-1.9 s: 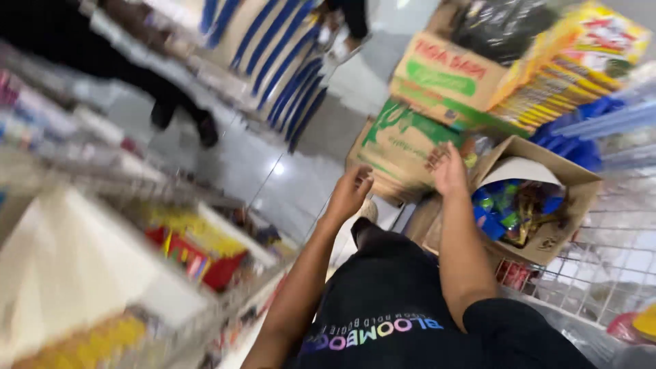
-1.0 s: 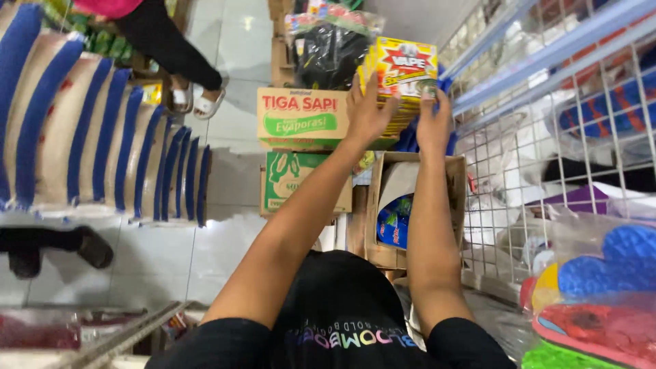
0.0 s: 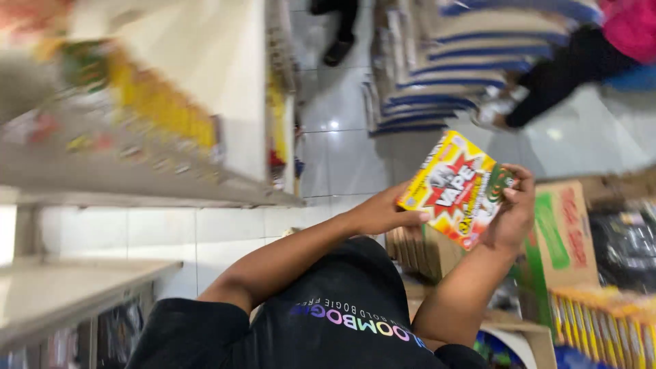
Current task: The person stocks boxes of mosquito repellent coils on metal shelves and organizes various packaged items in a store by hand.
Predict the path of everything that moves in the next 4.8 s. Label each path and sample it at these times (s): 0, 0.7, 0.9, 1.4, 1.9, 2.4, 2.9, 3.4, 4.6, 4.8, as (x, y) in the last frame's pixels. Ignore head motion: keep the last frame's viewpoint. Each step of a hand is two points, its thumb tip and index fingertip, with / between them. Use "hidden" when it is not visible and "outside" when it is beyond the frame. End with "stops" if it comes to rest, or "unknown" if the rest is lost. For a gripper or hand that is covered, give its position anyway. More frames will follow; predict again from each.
yellow VAPE mosquito coil box: (458, 191) (136, 286) (90, 291) outside outside outside stops
yellow VAPE mosquito coil box: outside outside outside outside outside outside outside outside (630, 362) (574, 344)
left hand: (429, 218)/(436, 192) (108, 332)/(137, 271) (60, 348)/(90, 265) outside/(24, 228) outside/(43, 237) (15, 244)/(83, 266) (301, 296)/(304, 298) (431, 314)/(424, 313) (616, 341)/(611, 326) (540, 326)/(548, 307)
right hand: (507, 193)/(507, 168) (219, 322)/(203, 233) (136, 351)/(176, 234) (86, 282)/(87, 229) (5, 238)/(33, 190) (3, 265)/(29, 226) (343, 300)/(336, 295) (451, 345)/(452, 336) outside outside

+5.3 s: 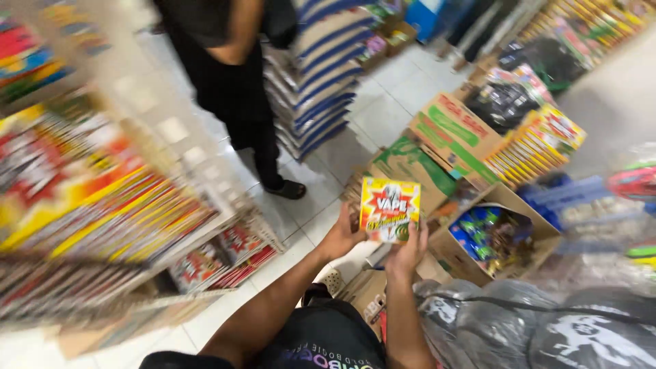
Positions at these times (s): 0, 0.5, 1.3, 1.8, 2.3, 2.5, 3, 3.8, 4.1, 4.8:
yellow VAPE mosquito coil box: (390, 210) (238, 326) (76, 247) (37, 225) (28, 222) (27, 198) (2, 146) stops
left hand: (367, 234)/(359, 199) (222, 361)/(206, 331) (66, 343)/(6, 296) outside outside (16, 280)/outside (121, 261)/(66, 252) (370, 229)/(368, 226) (405, 211)/(405, 212) (539, 135)/(538, 121)
right hand: (412, 225)/(418, 214) (267, 335)/(272, 303) (134, 331)/(186, 235) (88, 300)/(100, 176) (97, 329)/(90, 229) (107, 253)/(84, 203) (86, 196)/(62, 159) (396, 232)/(392, 228) (435, 208)/(434, 206) (573, 145)/(590, 153)

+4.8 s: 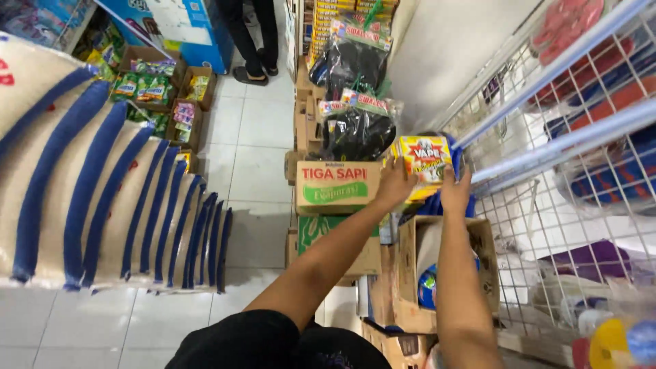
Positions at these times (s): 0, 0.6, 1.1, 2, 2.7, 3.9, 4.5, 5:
yellow VAPE mosquito coil box: (425, 159) (438, 145) (339, 215) outside hidden hidden hidden hidden
left hand: (416, 175)/(402, 157) (427, 168)/(412, 137) (312, 214)/(316, 188) outside unknown
right hand: (448, 166)/(463, 161) (442, 168)/(466, 158) (370, 203)/(369, 190) outside unknown

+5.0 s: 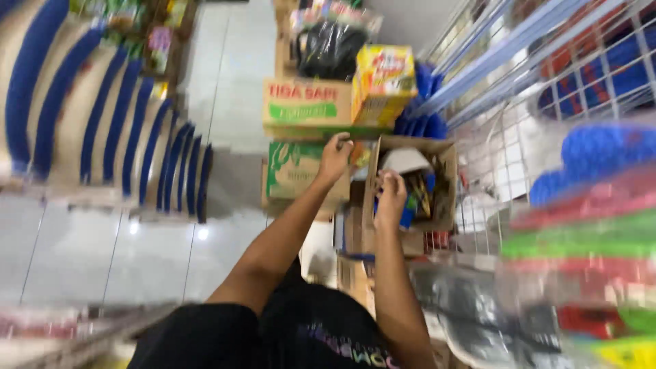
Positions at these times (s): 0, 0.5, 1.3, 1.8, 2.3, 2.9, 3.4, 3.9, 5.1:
yellow VAPE mosquito coil box: (387, 70) (388, 71) (307, 117) (235, 271) outside hidden hidden hidden hidden
left hand: (350, 144)/(347, 138) (378, 90)/(365, 68) (275, 133)/(267, 102) (253, 335)/(178, 328) outside unknown
right hand: (389, 179)/(386, 175) (403, 87)/(421, 82) (336, 108)/(344, 86) (255, 261)/(228, 198) outside unknown

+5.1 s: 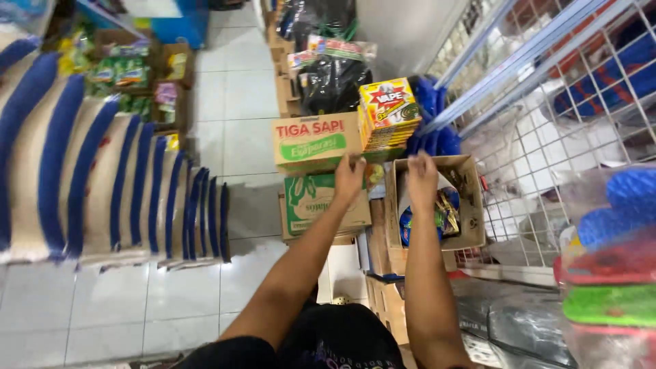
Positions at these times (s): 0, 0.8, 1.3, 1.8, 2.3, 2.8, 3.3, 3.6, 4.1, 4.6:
yellow VAPE mosquito coil box: (390, 103) (352, 97) (149, 207) outside outside outside hidden hidden hidden hidden
yellow VAPE mosquito coil box: hidden hidden (388, 107) (388, 107) (388, 107) (388, 107) (388, 107) (388, 107) (388, 118) (324, 220)
left hand: (363, 159)/(359, 155) (339, 127)/(325, 108) (180, 230)/(129, 242) outside outside outside (320, 279)/(328, 280) (343, 160)/(348, 158) (364, 108)/(370, 92) (325, 193)/(347, 196)
right hand: (411, 158)/(416, 153) (354, 116)/(379, 97) (180, 196)/(169, 172) outside outside outside (276, 344)/(289, 336) (338, 204)/(348, 207) (366, 129)/(392, 143) (318, 246)/(324, 246)

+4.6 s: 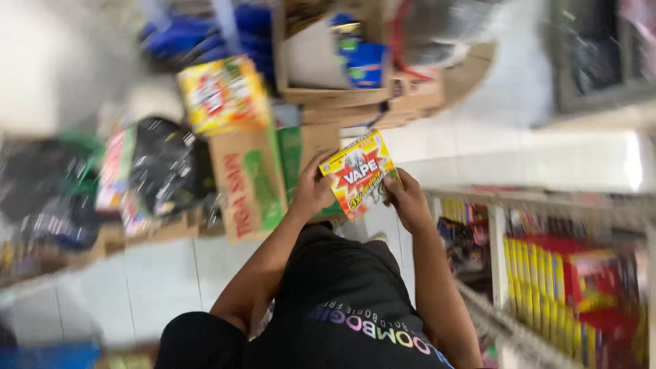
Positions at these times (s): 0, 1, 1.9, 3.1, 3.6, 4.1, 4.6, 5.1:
yellow VAPE mosquito coil box: (359, 172) outside hidden hidden hidden outside hidden hidden
yellow VAPE mosquito coil box: (215, 92) (215, 92) (215, 92) (268, 130) (511, 253) outside outside hidden
left hand: (334, 172)/(333, 148) outside (569, 251)/(573, 244) (254, 157)/(235, 136) (490, 235)/(501, 198) outside outside (465, 204)/(480, 193)
right hand: (389, 178)/(383, 172) outside outside/(651, 301) (300, 153)/(313, 132) (518, 282)/(509, 273) outside outside (527, 243)/(516, 232)

